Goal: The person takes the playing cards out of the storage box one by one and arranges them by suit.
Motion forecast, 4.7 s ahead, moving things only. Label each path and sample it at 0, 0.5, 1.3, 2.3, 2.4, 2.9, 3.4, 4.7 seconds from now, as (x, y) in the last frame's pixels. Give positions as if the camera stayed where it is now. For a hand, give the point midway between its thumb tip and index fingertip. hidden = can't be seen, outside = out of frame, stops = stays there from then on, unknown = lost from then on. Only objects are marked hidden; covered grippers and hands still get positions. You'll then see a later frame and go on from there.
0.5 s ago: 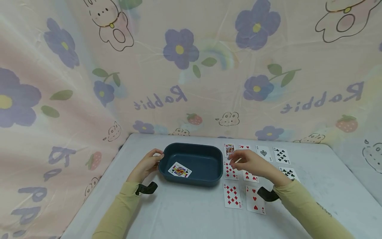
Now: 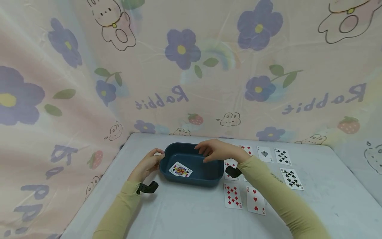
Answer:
spades face card: (181, 170) (181, 170) (180, 171) (185, 169) (187, 169) (210, 156) (248, 160) hidden
right hand: (201, 156) (186, 162) (180, 169) (187, 164) (189, 163) (217, 147) (259, 154) unknown

